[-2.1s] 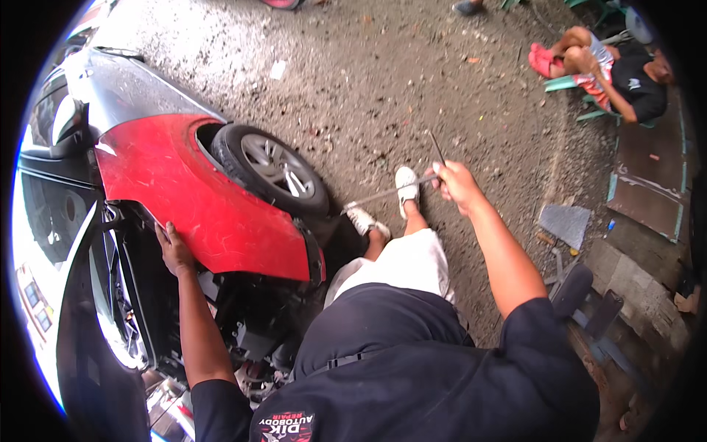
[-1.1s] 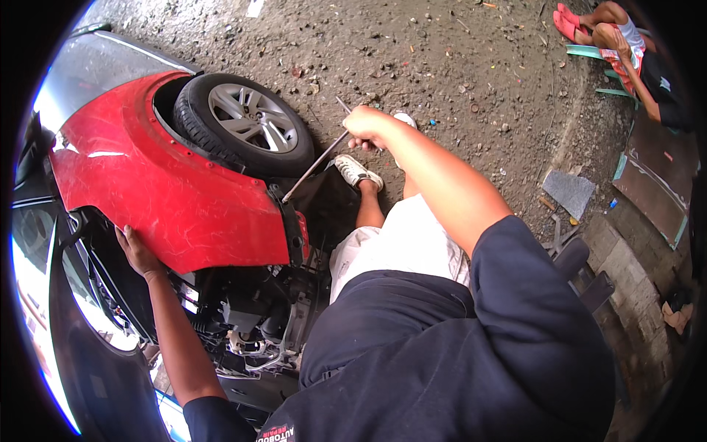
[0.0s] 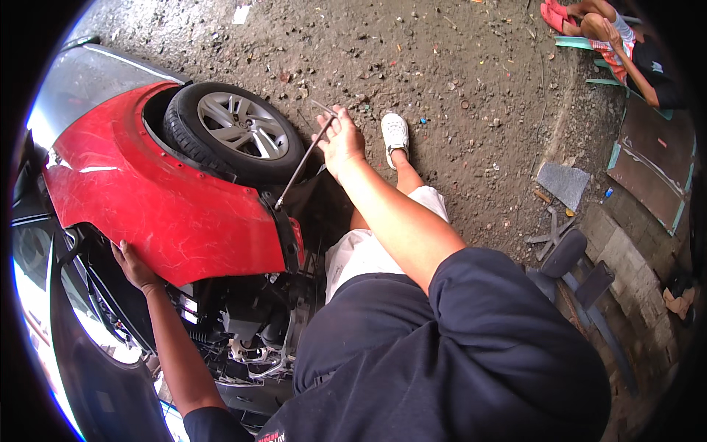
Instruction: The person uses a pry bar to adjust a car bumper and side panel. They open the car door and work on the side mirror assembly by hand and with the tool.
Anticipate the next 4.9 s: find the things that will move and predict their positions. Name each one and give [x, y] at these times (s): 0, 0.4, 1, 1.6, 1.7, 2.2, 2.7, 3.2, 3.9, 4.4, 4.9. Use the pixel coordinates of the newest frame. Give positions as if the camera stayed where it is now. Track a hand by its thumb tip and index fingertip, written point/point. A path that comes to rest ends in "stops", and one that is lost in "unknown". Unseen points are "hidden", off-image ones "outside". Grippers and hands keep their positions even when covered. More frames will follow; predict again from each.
metal T-handle socket wrench: [306, 156] [306, 159] [301, 156] [319, 157] [303, 155] [294, 152] [293, 152] [290, 157] [312, 162] [330, 157] [338, 183]
left hand: [119, 242]/[114, 239] [122, 243]/[115, 240] [122, 243]/[115, 237] [124, 243]/[115, 238] [124, 242]/[116, 237] [124, 241]/[115, 237] [124, 243]/[115, 239] [123, 242]/[114, 238] [277, 201]/[272, 199] [265, 197]/[263, 195] [270, 197]/[270, 195]
right hand: [350, 109]/[331, 108] [311, 125]/[307, 131] [334, 99]/[318, 102] [341, 122]/[345, 121] [323, 111]/[328, 110] [311, 100]/[304, 105] [311, 108]/[297, 113] [299, 115]/[286, 122] [322, 123]/[304, 135] [345, 119]/[327, 127] [341, 154]/[327, 166]

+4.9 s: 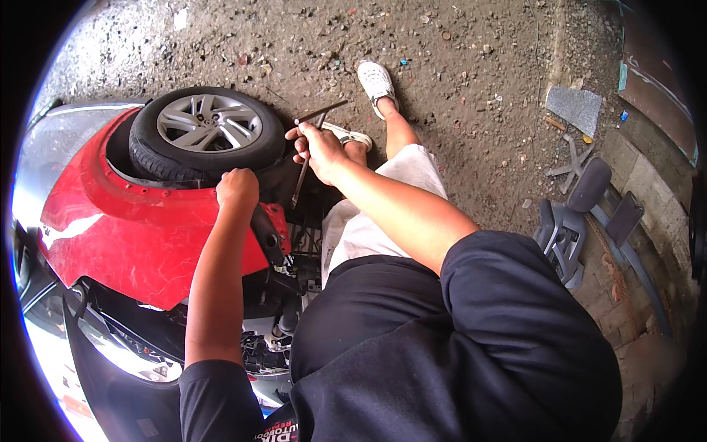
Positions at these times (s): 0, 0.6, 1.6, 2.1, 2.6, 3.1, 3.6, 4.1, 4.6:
metal T-handle socket wrench: [308, 154] [330, 154] [398, 126] [333, 121] [307, 179] [298, 189] [314, 176] [306, 181] [316, 172]
left hand: [244, 188]/[245, 186] [255, 183]/[243, 181] [148, 340]/[143, 341] [252, 291]/[248, 283] [266, 229]/[273, 221] [336, 257]/[330, 242] [282, 243]/[286, 233] [278, 237]/[278, 228] [325, 201]/[295, 173]
right hand: [303, 121]/[290, 138] [325, 114]/[317, 116] [385, 88]/[380, 93] [327, 87]/[325, 106] [320, 136]/[309, 146] [308, 148]/[294, 151] [331, 139]/[339, 126] [310, 135]/[327, 130] [348, 134]/[320, 133]

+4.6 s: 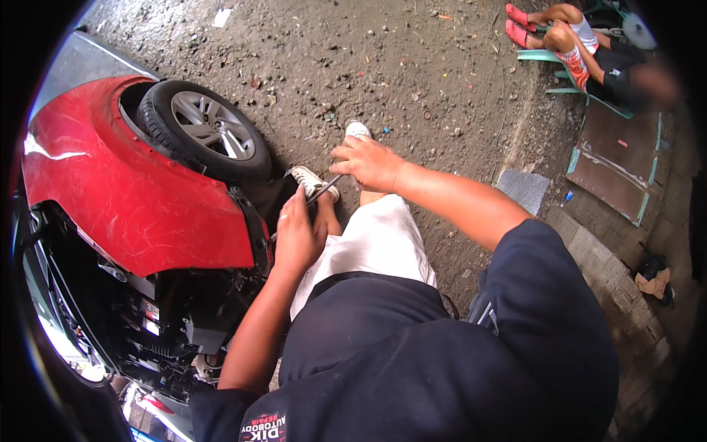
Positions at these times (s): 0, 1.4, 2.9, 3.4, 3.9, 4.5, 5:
metal T-handle socket wrench: [318, 194] [342, 187] [332, 201] [330, 184] [322, 186] [328, 194] [324, 192]
left hand: [320, 220]/[302, 189] [343, 192]/[339, 191] [344, 205]/[345, 199] [337, 193]/[333, 189] [337, 187]/[327, 192] [334, 197]/[326, 200] [332, 196]/[322, 201]
right hand: [350, 171]/[329, 163] [352, 202]/[355, 166] [354, 123]/[329, 150] [335, 125]/[323, 147] [339, 165]/[342, 177] [344, 144]/[344, 178] [347, 160]/[359, 200]

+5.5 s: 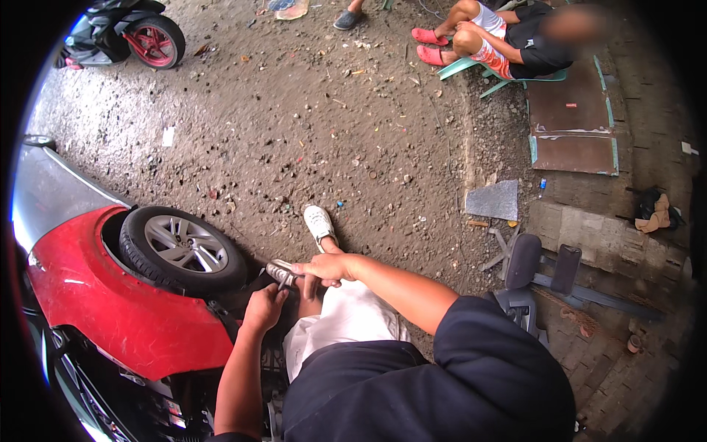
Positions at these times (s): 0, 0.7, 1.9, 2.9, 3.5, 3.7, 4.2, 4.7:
metal T-handle socket wrench: [281, 287] [285, 290] [289, 287] [276, 283] [283, 291] [274, 303] [255, 293] [276, 295]
left hand: [285, 293]/[278, 299] [288, 299]/[280, 303] [296, 292]/[297, 291] [281, 289]/[282, 287] [272, 318]/[268, 312] [259, 333]/[260, 321] [252, 330]/[249, 321] [245, 337]/[244, 333]
right hand: [288, 269]/[310, 292] [279, 251]/[298, 265] [286, 245]/[300, 262] [273, 256]/[294, 282] [300, 280]/[291, 277] [296, 274]/[280, 273] [261, 284]/[259, 286] [274, 288]/[271, 291]

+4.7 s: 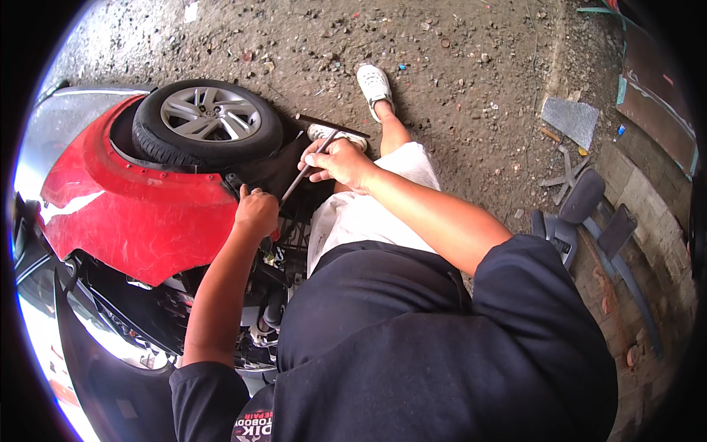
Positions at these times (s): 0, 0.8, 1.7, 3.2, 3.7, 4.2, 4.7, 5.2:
metal T-handle socket wrench: [308, 165] [310, 148] [316, 150] [294, 129] [286, 128] [310, 142] [300, 133] [298, 141]
left hand: [268, 215]/[268, 210] [246, 157]/[249, 156] [309, 165]/[304, 158] [311, 124]/[309, 131] [301, 129]/[295, 137] [325, 144]/[315, 149] [312, 142]/[303, 147] [312, 145]/[304, 150]
right hand: [306, 156]/[303, 160] [316, 131]/[313, 137] [316, 142]/[315, 148] [337, 115]/[332, 113] [327, 117]/[344, 132] [318, 96]/[328, 118] [295, 95]/[300, 120] [305, 105]/[323, 139]

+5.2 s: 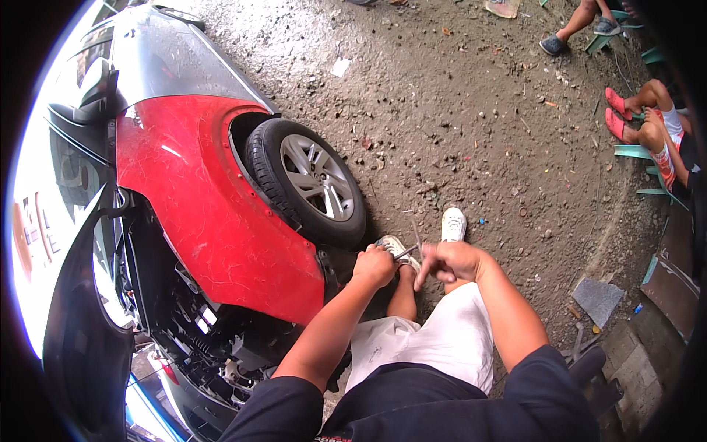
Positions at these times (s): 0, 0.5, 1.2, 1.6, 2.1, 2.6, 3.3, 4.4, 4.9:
metal T-handle socket wrench: [394, 259] [395, 266] [395, 254] [392, 257] [392, 249] [394, 262] [394, 256] [379, 252] [382, 274]
left hand: [399, 265]/[388, 263] [398, 269]/[387, 268] [405, 255]/[399, 251] [402, 253]/[396, 248] [396, 255]/[392, 252] [396, 263]/[393, 263] [395, 262]/[387, 262] [377, 267]/[364, 257] [336, 291]/[337, 282]
right hand: [424, 241]/[421, 272] [427, 247]/[430, 275] [429, 260]/[426, 256] [420, 249]/[415, 262] [424, 229]/[424, 257] [428, 234]/[432, 259] [434, 264]/[424, 272] [350, 270]/[351, 271] [362, 283]/[357, 281]

